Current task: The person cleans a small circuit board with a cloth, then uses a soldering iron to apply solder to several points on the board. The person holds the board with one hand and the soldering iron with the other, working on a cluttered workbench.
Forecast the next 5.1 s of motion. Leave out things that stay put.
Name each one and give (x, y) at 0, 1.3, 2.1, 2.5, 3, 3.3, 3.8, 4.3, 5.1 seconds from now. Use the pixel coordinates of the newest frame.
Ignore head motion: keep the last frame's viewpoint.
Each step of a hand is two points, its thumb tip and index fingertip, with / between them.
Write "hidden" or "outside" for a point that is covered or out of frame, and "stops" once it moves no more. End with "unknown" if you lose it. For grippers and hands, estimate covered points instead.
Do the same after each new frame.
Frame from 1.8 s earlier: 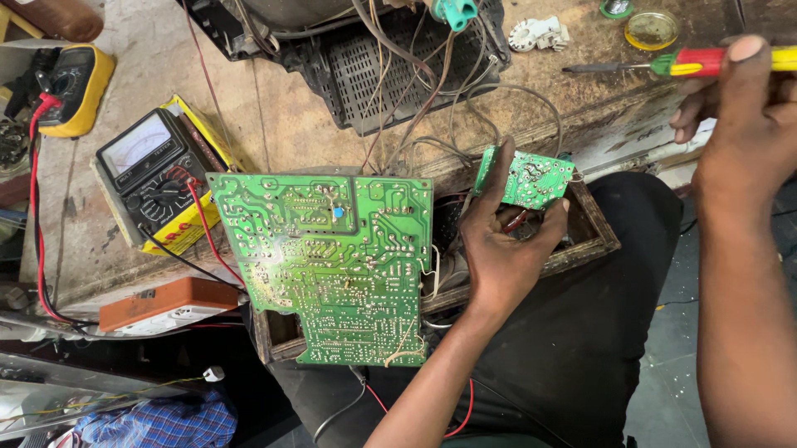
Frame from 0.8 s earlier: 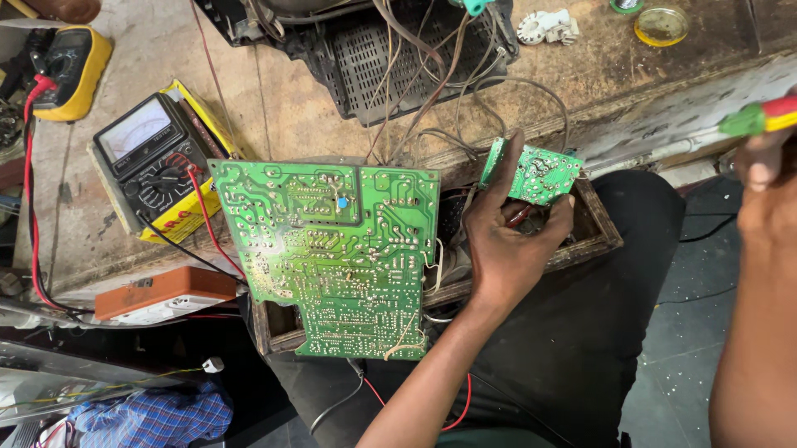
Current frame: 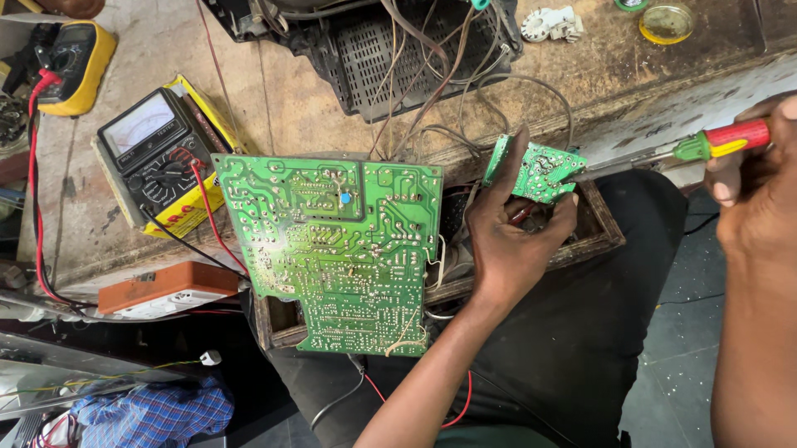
soldering iron with red and yellow handle: (720, 142) (743, 147) (728, 161) (719, 165) (727, 160) (723, 165) outside outside (784, 144)
right hand: (787, 129)/(748, 146) outside/(763, 140) outside/(758, 157) outside/(725, 167) outside/(744, 162) outside/(731, 175) outside outside outside/(785, 155)

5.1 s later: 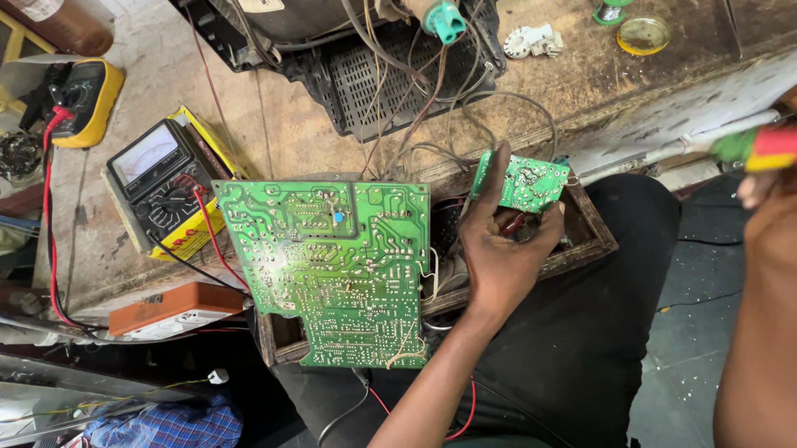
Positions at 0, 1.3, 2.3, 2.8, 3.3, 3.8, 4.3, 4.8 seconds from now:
soldering iron with red and yellow handle: (766, 147) (788, 120) (786, 79) (703, 143) (696, 138) (702, 141) (704, 174) (661, 234)
left hand: (558, 208)/(503, 143) (554, 211)/(502, 145) (556, 210)/(503, 144) (547, 218)/(516, 148) stops
right hand: outside/(768, 157) outside/(782, 168) outside/(776, 121) (776, 132)/(751, 142) (760, 123)/(741, 134) (770, 126)/(731, 146) (777, 179)/(738, 187) (704, 254)/(706, 234)

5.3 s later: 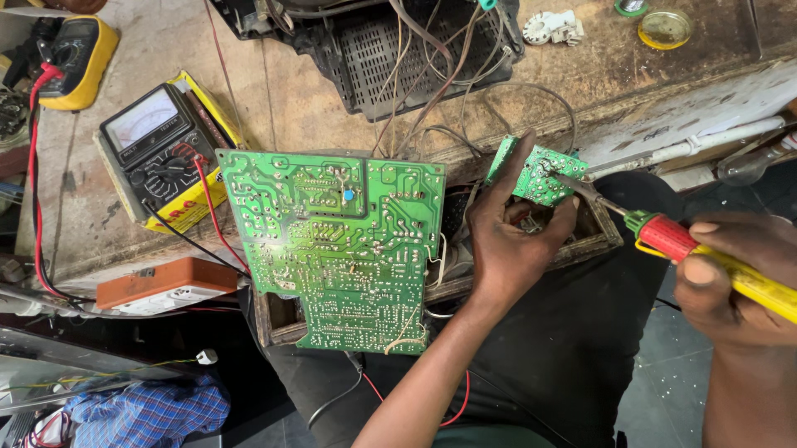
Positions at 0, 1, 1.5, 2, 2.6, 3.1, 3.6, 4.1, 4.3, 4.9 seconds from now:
soldering iron with red and yellow handle: (665, 236) (707, 176) (705, 167) (704, 174) (702, 178) (707, 175) (702, 177) outside (710, 136) (698, 126)
small green circuit board with wire: (538, 172) (539, 175) (533, 174) (537, 176) (535, 177) (535, 175) (535, 175) (553, 172) (556, 176) (568, 183)
left hand: (573, 205)/(530, 134) (556, 214)/(545, 144) (554, 214)/(541, 144) (557, 216)/(544, 145) (556, 215)/(544, 143) (554, 215)/(544, 143) (554, 214)/(542, 144) (578, 207)/(542, 131) (581, 211)/(531, 122) (594, 218)/(516, 124)
right hand: (685, 264)/(711, 232) (759, 176)/(747, 163) (760, 170)/(744, 154) (742, 169)/(712, 177) (750, 172)/(739, 162) (751, 170)/(718, 181) (756, 174)/(730, 172) (772, 192)/(782, 163) (662, 198)/(699, 158) (615, 198)/(685, 141)

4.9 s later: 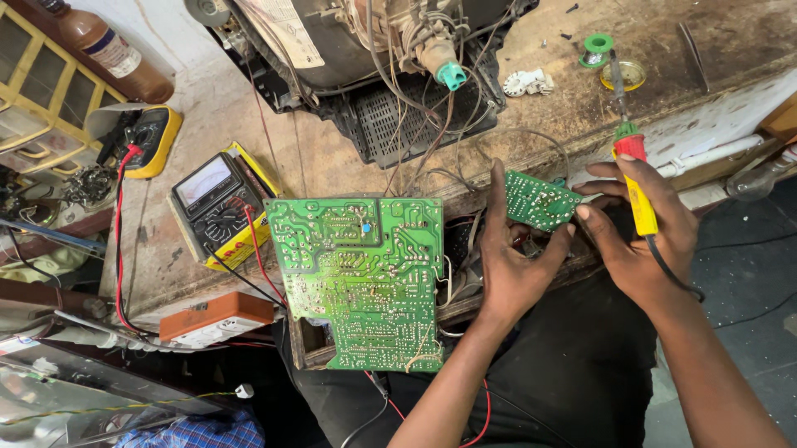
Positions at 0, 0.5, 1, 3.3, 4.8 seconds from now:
soldering iron with red and yellow handle: (630, 148) (639, 146) (672, 141) (541, 219) (708, 192)
small green circuit board with wire: (539, 202) (542, 202) (554, 209) (438, 236) (617, 246)
left hand: (565, 228)/(491, 159) (574, 231)/(502, 168) (559, 232)/(530, 191) (420, 236)/(429, 224) (505, 236)/(524, 226)
right hand: (581, 211)/(621, 160) (588, 208)/(630, 157) (603, 201)/(656, 160) (525, 215)/(538, 191) (619, 253)/(686, 219)

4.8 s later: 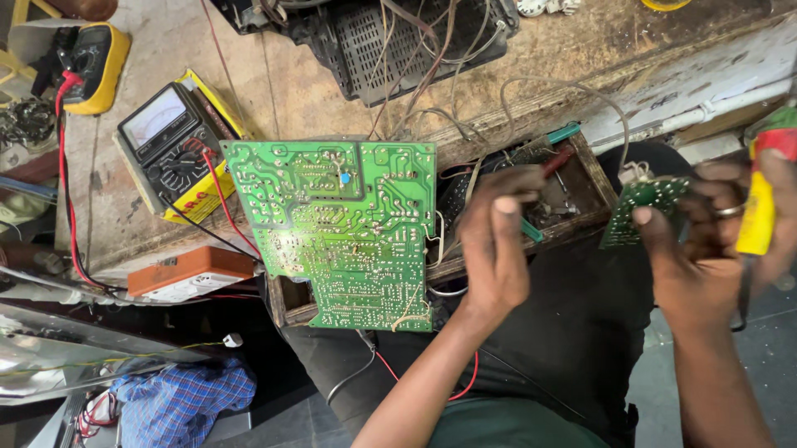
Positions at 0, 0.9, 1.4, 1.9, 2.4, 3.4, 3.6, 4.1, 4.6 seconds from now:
soldering iron with red and yellow handle: (775, 149) (746, 133) outside (793, 153) (764, 124) (734, 131) (730, 111) outside outside
small green circuit board with wire: (644, 212) (620, 198) (637, 198) (628, 213) (615, 207) (621, 210) (617, 207) (607, 206) (607, 206)
small dusty green circuit board: hidden (554, 158) (547, 187) (559, 139) stops
round yellow flux tin: (666, 3) (666, 3) (666, 3) (666, 3) (666, 3) (666, 3) (666, 3) outside (691, 40)
thin grey wire: (579, 86) (579, 86) (579, 86) (597, 90) (576, 94) (568, 92) (567, 91) (558, 97) (556, 92)
left hand: (513, 201)/(536, 188) (523, 171)/(517, 162) (514, 191)/(508, 183) (599, 186)/(604, 168) (587, 160)/(597, 151) (598, 163)/(603, 159) (595, 163)/(596, 156) (576, 164)/(579, 162) (574, 159)/(577, 152)
right hand: (644, 219)/(738, 183) (627, 200)/(721, 156) (648, 202)/(769, 168) (632, 220)/(764, 183) (623, 202)/(740, 149) (624, 174)/(704, 143) (624, 172)/(716, 119) (667, 13)/outside (687, 78)/(785, 0)

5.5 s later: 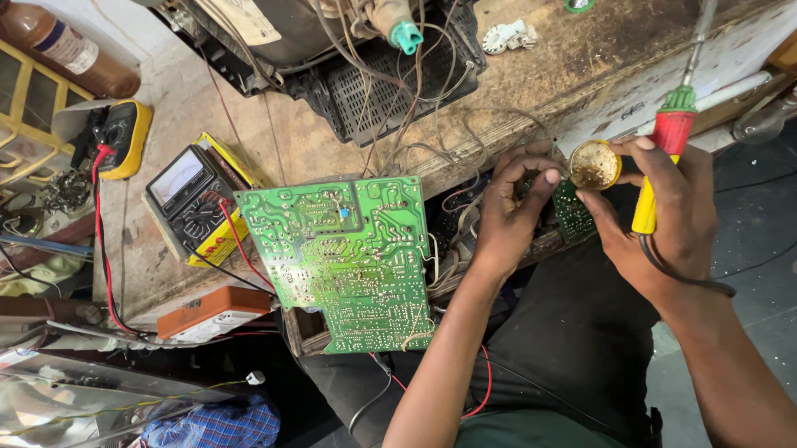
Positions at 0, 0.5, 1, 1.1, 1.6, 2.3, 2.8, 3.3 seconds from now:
soldering iron with red and yellow handle: (673, 128) (656, 136) (667, 130) (702, 109) outside (710, 59) (697, 62) (722, 114)
round yellow flux tin: (594, 164) (587, 167) (592, 165) (613, 150) (649, 13) (633, 28) (633, 28) hidden
thin grey wire: (521, 112) (517, 114) (521, 115) (521, 113) (510, 117) stops
left hand: (555, 176)/(559, 169) (556, 176)/(558, 169) (556, 176)/(559, 170) (553, 176)/(556, 170) (540, 178)/(545, 175) (536, 179)/(541, 178) (538, 178)/(544, 174) (540, 177)/(549, 176)
right hand: (583, 186)/(637, 138) (578, 191)/(622, 148) (581, 189)/(628, 141) (599, 174)/(654, 123) (660, 33)/outside (767, 80)/(716, 92) (751, 81)/(710, 79) (750, 144)/(723, 128)

